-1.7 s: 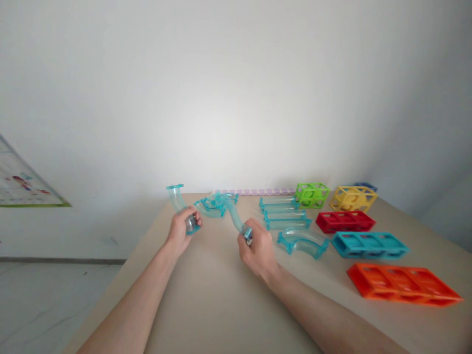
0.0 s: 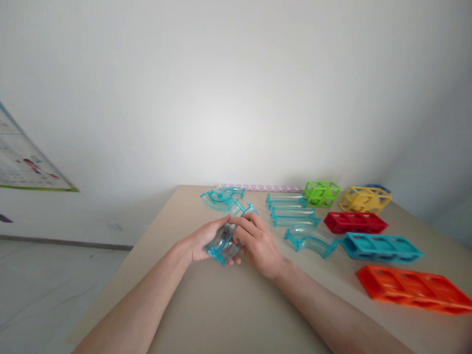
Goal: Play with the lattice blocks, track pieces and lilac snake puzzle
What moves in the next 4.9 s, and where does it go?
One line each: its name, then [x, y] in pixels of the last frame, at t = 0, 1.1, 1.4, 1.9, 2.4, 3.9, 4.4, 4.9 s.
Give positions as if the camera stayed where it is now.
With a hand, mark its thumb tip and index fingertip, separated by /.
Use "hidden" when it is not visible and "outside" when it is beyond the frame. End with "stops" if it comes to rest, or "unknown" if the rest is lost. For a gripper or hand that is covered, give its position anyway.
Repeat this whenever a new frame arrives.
clear blue wavy track piece: [225, 234] [221, 231] [224, 240] [223, 240] [222, 241] [227, 226] [229, 226] [241, 237]
clear blue wavy track piece: [234, 238] [237, 239] [230, 246] [229, 243] [229, 244] [230, 223] [232, 222] [241, 233]
left hand: [231, 215]/[237, 235] [227, 213]/[232, 231] [232, 216]/[236, 242] [232, 216]/[238, 241] [231, 216]/[237, 239] [225, 217]/[219, 202] [222, 217]/[222, 210] [234, 237]/[239, 227]
right hand: [242, 236]/[234, 243] [246, 240]/[242, 246] [240, 245]/[236, 251] [241, 241]/[237, 248] [241, 240]/[236, 248] [235, 244]/[232, 224] [240, 239]/[235, 217] [255, 230]/[241, 215]

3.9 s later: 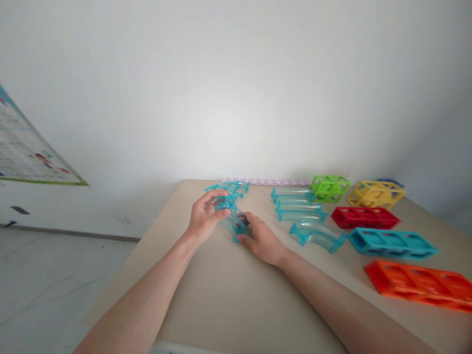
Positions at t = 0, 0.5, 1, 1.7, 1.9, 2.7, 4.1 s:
clear blue wavy track piece: [232, 219] [234, 219] [245, 231] [259, 203] [261, 200] [261, 204] [261, 204]
clear blue wavy track piece: [235, 216] [237, 216] [246, 227] [260, 200] [261, 197] [261, 201] [261, 201]
clear blue curved track piece: hidden hidden hidden hidden hidden [198, 203] [188, 190]
left hand: [230, 210]/[224, 196] [227, 210]/[227, 203] [239, 231]/[244, 221] [229, 208]/[232, 204] [230, 203]/[228, 189] [204, 208]/[207, 211] [193, 190]/[194, 190]
right hand: [240, 237]/[237, 218] [245, 233]/[240, 211] [260, 224]/[246, 209] [255, 221]/[253, 207] [256, 218]/[254, 205] [237, 240]/[227, 237] [217, 223]/[220, 215]

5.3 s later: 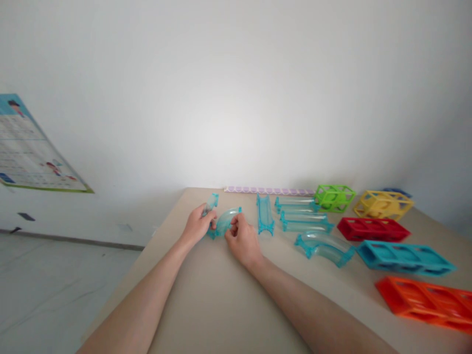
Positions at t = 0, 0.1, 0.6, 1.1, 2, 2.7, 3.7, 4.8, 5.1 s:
clear blue curved track piece: [209, 209] [209, 210] [217, 222] [240, 223] [242, 236] [250, 251] [335, 291] [340, 298] [340, 298]
clear blue curved track piece: [227, 219] [227, 219] [226, 232] [251, 246] [251, 239] [255, 250] [335, 286] [341, 292] [341, 292]
clear blue curved track piece: [200, 228] [200, 228] [200, 228] [200, 228] [200, 228] [200, 228] [200, 228] [215, 235] [215, 231]
clear blue curved track piece: hidden hidden hidden [222, 225] [222, 225] [222, 225] [222, 225] [238, 245] [240, 244]
left hand: [217, 212]/[215, 216] [216, 211]/[215, 216] [219, 209]/[218, 215] [236, 229]/[240, 238] [244, 241]/[244, 250] [250, 252]/[248, 250] [249, 262]/[249, 268] [230, 221]/[220, 223] [222, 213]/[222, 218]
right hand: [232, 232]/[231, 225] [232, 231]/[233, 224] [225, 244]/[226, 241] [245, 256]/[247, 254] [249, 244]/[253, 249] [261, 265]/[253, 250] [325, 292]/[310, 273] [235, 265]/[238, 248] [247, 256]/[245, 235]

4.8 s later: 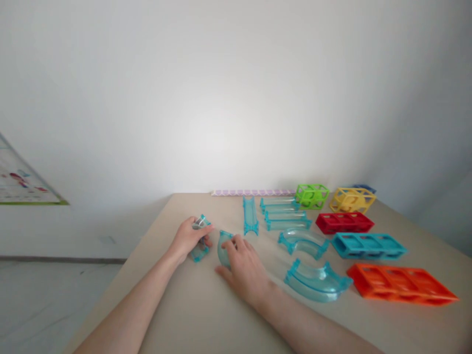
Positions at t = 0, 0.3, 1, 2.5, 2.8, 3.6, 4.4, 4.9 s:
clear blue curved track piece: [200, 239] [200, 235] [221, 255] [256, 260] stops
clear blue curved track piece: [224, 248] [226, 246] [232, 256] [256, 256] stops
lilac snake puzzle: [253, 193] [253, 193] [253, 193] [253, 193] [253, 193] [257, 195] [257, 200] [223, 267]
left hand: [214, 225]/[205, 227] [206, 217]/[207, 222] [228, 229]/[237, 235] [241, 271]/[233, 248] [230, 237]/[228, 229] [226, 200]/[223, 199] [195, 215]/[197, 212] [208, 212]/[199, 199]
right hand: [220, 268]/[223, 250] [232, 257]/[230, 237] [227, 238]/[226, 250] [207, 339]/[185, 321] [202, 343]/[185, 325] [206, 341]/[193, 341] [224, 266]/[197, 284] [224, 262]/[208, 259]

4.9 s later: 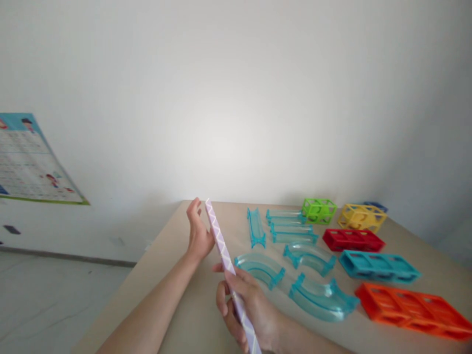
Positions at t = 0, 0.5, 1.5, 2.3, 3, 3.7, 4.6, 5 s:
lilac snake puzzle: [229, 270] [233, 276] [233, 281] [237, 288] [241, 294] [241, 291] [240, 285] [244, 287]
left hand: [216, 219]/[208, 207] [229, 231]/[227, 236] [232, 238]/[227, 247] [230, 254]/[235, 239] [225, 265]/[234, 254] [227, 251]/[233, 252] [222, 243]/[223, 239] [224, 263]/[228, 252]
right hand: [230, 267]/[214, 264] [234, 258]/[220, 271] [230, 262]/[221, 276] [234, 258]/[223, 277] [231, 263]/[224, 285] [234, 265]/[223, 289] [237, 262]/[220, 274] [237, 264]/[228, 290]

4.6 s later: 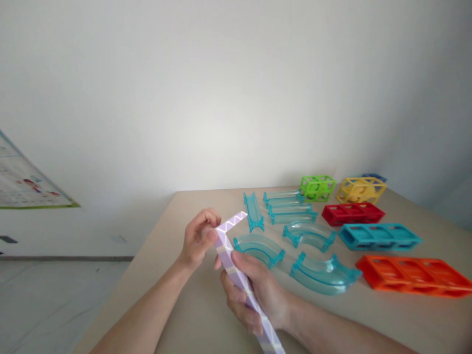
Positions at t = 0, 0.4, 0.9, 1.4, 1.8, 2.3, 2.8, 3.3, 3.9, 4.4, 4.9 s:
lilac snake puzzle: [237, 275] [240, 277] [239, 279] [244, 270] [241, 268] [240, 270] [242, 272] [245, 271] [232, 277] [237, 272] [244, 266]
left hand: [215, 232]/[217, 228] [219, 253]/[223, 241] [225, 251]/[220, 238] [224, 227]/[220, 222] [228, 226]/[227, 223] [211, 220]/[233, 227] [215, 243]/[215, 245] [213, 242]/[226, 234] [232, 246]/[229, 248] [220, 224]/[216, 238] [228, 247]/[232, 232]
right hand: [233, 251]/[217, 264] [234, 252]/[225, 280] [229, 261]/[223, 274] [240, 240]/[226, 254] [238, 239]/[229, 259] [240, 242]/[226, 265] [239, 244]/[226, 261] [238, 249]/[231, 272] [227, 255]/[222, 279] [235, 248]/[225, 275] [245, 238]/[231, 266]

